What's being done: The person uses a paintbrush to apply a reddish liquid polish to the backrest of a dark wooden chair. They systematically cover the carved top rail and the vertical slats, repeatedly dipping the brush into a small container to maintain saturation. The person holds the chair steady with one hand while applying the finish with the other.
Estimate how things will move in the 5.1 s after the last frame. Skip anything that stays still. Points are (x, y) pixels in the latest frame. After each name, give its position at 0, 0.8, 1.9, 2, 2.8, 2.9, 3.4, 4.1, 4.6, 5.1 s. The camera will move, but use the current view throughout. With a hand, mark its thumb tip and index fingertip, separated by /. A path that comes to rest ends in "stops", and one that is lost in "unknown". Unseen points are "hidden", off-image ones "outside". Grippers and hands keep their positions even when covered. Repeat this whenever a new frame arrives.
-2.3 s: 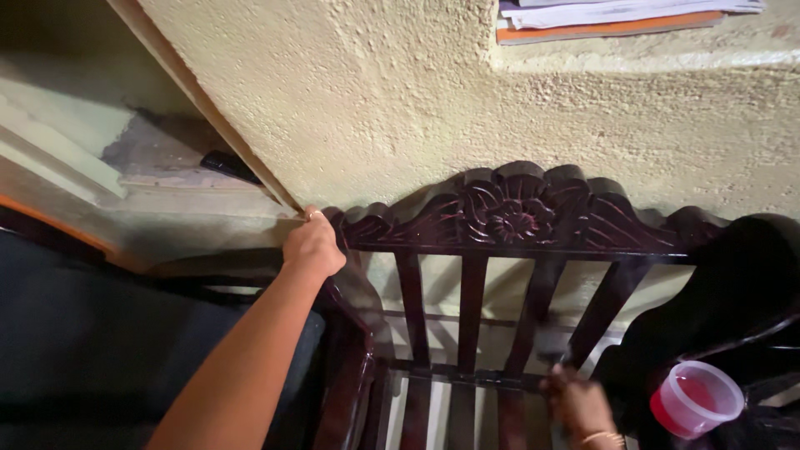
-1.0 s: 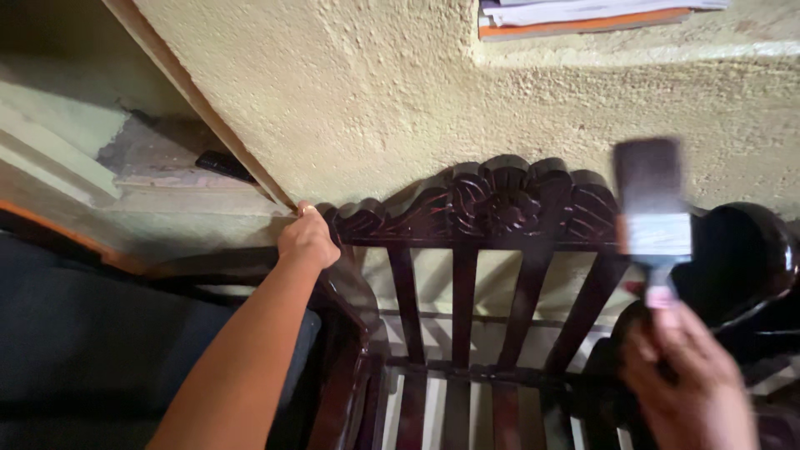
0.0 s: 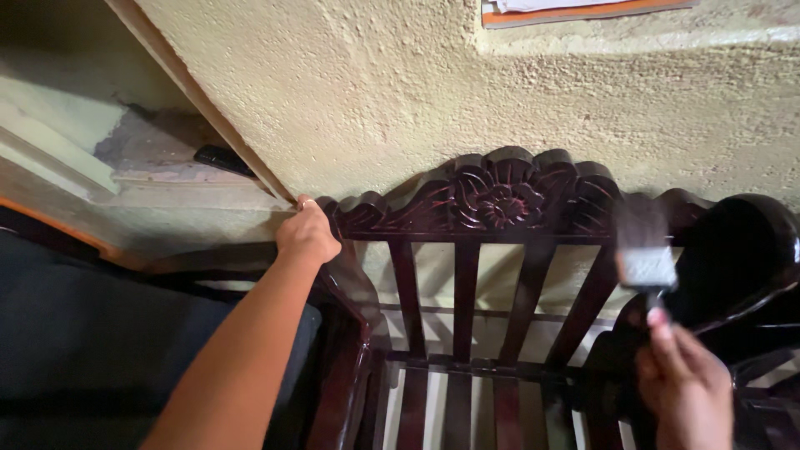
black-handled paintbrush: (648, 273) (534, 337) (548, 376) (537, 334) (533, 381) (529, 353) (569, 243) (569, 287) (543, 274) (546, 323)
right hand: (656, 329)/(635, 331) (543, 376)/(541, 358) (538, 372)/(538, 394) (547, 356)/(545, 384) (542, 381)/(545, 386) (545, 369)/(545, 376) (582, 292)/(568, 300) (587, 336)/(576, 341) (550, 317)/(542, 314) (557, 357)/(552, 370)

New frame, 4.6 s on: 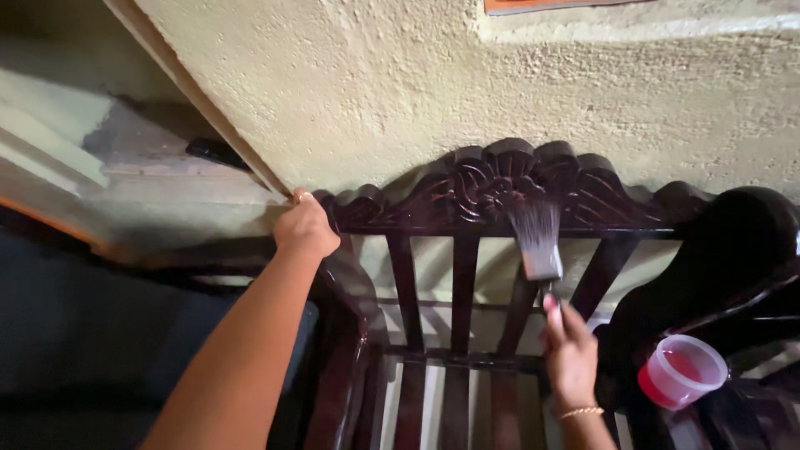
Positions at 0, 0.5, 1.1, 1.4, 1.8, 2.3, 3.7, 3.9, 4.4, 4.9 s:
black-handled paintbrush: (542, 266) (545, 316) (555, 293) (514, 381) (485, 256) (479, 343) (459, 311) (420, 264) (425, 261) (432, 257)
left hand: (330, 236)/(295, 197) (328, 239)/(293, 197) (330, 238)/(295, 199) (332, 238)/(297, 197) (332, 240)/(297, 199) (341, 233)/(306, 195) stops
right hand: (550, 309)/(541, 307) (556, 349)/(551, 362) (565, 336)/(554, 331) (521, 404)/(523, 387) (497, 320)/(486, 306) (486, 368)/(486, 380) (472, 336)/(471, 332) (437, 325)/(439, 292) (623, 320)/(642, 295) (445, 319)/(455, 282)

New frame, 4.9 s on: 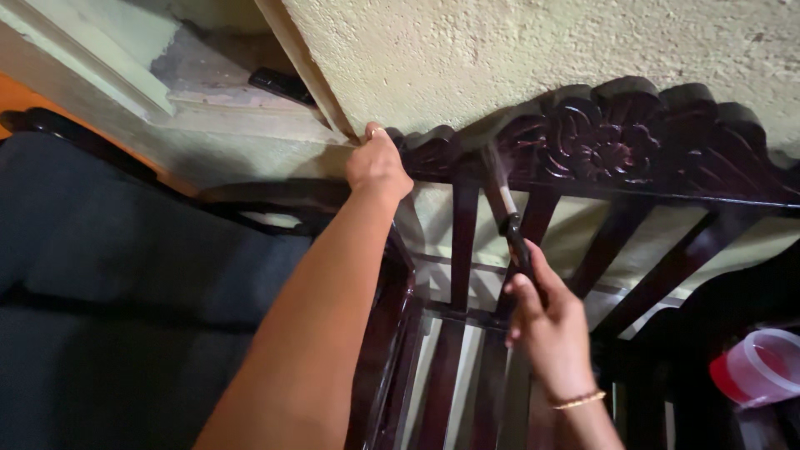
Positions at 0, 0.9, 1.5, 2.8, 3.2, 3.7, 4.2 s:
black-handled paintbrush: (510, 212) (464, 233) outside (789, 277) (744, 271) (556, 234) outside
left hand: (402, 180)/(370, 138) (400, 180)/(366, 132) (398, 179)/(364, 136) (391, 207)/(381, 124) (381, 186)/(376, 106) (380, 192)/(373, 118) (381, 194)/(376, 122)
right hand: (521, 282)/(533, 242) (487, 303)/(495, 266) (766, 322)/(774, 300) (773, 335)/(760, 319) (731, 305)/(710, 317) (571, 289)/(570, 282) (779, 290)/(756, 307)

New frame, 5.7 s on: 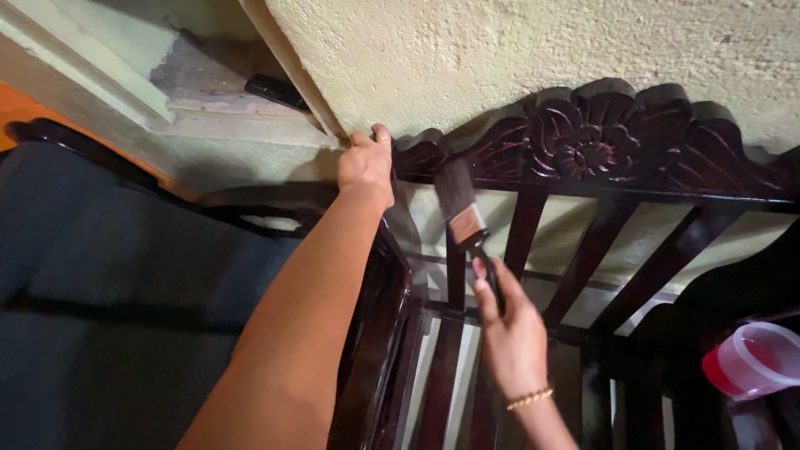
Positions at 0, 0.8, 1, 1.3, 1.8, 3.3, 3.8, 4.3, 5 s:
black-handled paintbrush: (468, 228) (594, 222) (501, 212) (455, 210) (422, 199) (420, 190) (418, 249) (423, 195) (433, 181)
left hand: (379, 196)/(371, 124) (386, 178)/(378, 123) (384, 165)/(379, 123) (384, 171)/(378, 122) (424, 202)/(444, 230) (423, 205)/(409, 200) (424, 275)/(416, 263) (436, 221)/(409, 201) (456, 219)/(426, 190)
right hand: (489, 277)/(507, 257) (573, 280)/(590, 257) (498, 270)/(521, 244) (465, 258)/(484, 236) (424, 264)/(446, 226) (620, 128)/(605, 80) stops

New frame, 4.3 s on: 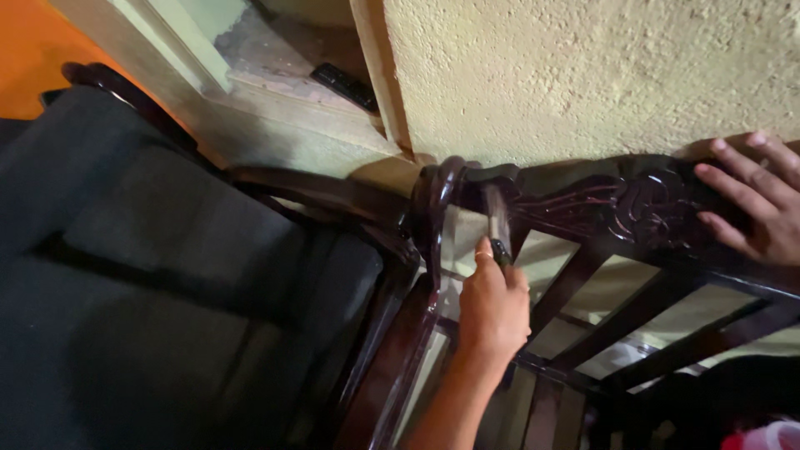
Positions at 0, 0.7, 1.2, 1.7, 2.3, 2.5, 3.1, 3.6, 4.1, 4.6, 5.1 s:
black-handled paintbrush: (499, 238) (512, 226) (447, 227) (467, 254) (490, 237) (551, 254) (503, 236) (541, 249) (613, 278) outside (594, 290)
left hand: (511, 268)/(479, 238) (530, 270)/(500, 231) (454, 253)/(437, 220) (476, 271)/(459, 239) (499, 267)/(477, 229) (553, 281)/(531, 238) (512, 264)/(494, 229) (544, 264)/(517, 244) (449, 224)/(412, 179) (407, 253)/(398, 181) (419, 196)/(421, 158)
right hand: (704, 212)/(705, 168) (704, 214)/(705, 165) (710, 208)/(709, 159) (709, 211)/(711, 163) (704, 215)/(704, 167) (699, 219)/(698, 170) (693, 228)/(696, 174) (602, 287)/(586, 310) (614, 341)/(595, 352) outside (572, 366)/(601, 324)

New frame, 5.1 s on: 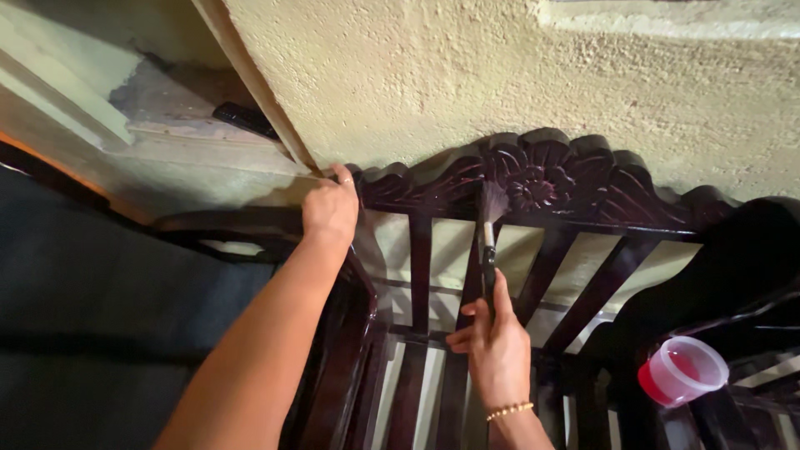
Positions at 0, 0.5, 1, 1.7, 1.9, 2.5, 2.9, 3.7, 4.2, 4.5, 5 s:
black-handled paintbrush: (489, 240) (576, 241) (579, 235) (684, 271) (643, 262) (575, 244) (745, 261) (546, 225) (707, 264) (565, 239) (668, 276)
left hand: (339, 196)/(332, 161) (341, 235)/(332, 156) (344, 238)/(331, 157) (344, 238)/(331, 158) (342, 239)/(329, 158) (345, 237)/(330, 157) (342, 237)/(328, 157) (338, 242)/(332, 158) (340, 239)/(339, 159) stops
right hand: (482, 307)/(501, 267) (583, 307)/(593, 277) (545, 290)/(568, 264) (666, 328)/(678, 306) (611, 309)/(634, 287) (592, 302)/(596, 281) (721, 325)/(733, 301) (524, 277)/(548, 255) (666, 303)/(675, 293) (541, 286)/(559, 267) (640, 318)/(652, 306)

